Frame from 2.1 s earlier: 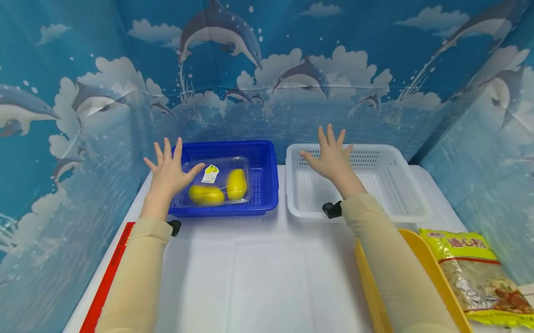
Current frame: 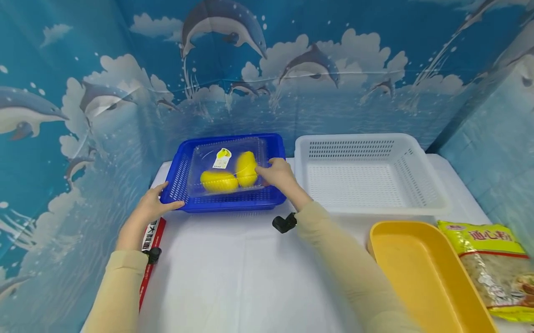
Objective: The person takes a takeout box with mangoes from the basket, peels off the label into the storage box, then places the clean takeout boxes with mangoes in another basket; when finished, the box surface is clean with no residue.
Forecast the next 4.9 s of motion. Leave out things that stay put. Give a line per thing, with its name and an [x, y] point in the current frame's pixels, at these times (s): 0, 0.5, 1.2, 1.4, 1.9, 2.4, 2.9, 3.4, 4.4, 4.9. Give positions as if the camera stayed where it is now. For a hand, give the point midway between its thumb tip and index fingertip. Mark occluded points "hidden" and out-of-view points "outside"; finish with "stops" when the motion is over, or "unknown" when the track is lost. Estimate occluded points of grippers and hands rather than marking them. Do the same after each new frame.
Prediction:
clear plastic takeout box with two mangoes: [228, 167] [272, 214] [297, 259] stops
small white and yellow mango label: [222, 158] [268, 199] [292, 246] stops
left hand: [183, 191] [183, 191] [184, 190] [183, 189] [192, 197] [261, 245] stops
right hand: [272, 164] [334, 209] [353, 262] [353, 261] [352, 263] [352, 263] [351, 263] [320, 230] [300, 241] [305, 231]

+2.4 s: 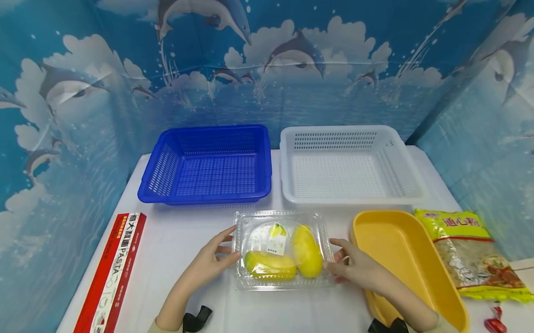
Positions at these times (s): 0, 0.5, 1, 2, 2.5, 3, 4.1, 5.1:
clear plastic takeout box with two mangoes: [284, 250] [283, 250] [284, 249] [284, 250] [283, 249] [283, 250] [283, 249] [310, 174]
small white and yellow mango label: [277, 239] [277, 238] [278, 239] [277, 239] [276, 237] [385, 239] [383, 255] [383, 255]
left hand: [247, 239] [248, 239] [250, 241] [249, 240] [248, 241] [248, 241] [249, 240] [261, 171]
right hand: [336, 253] [335, 254] [305, 222] [286, 234] [291, 224] [394, 227] [416, 203] [428, 178]

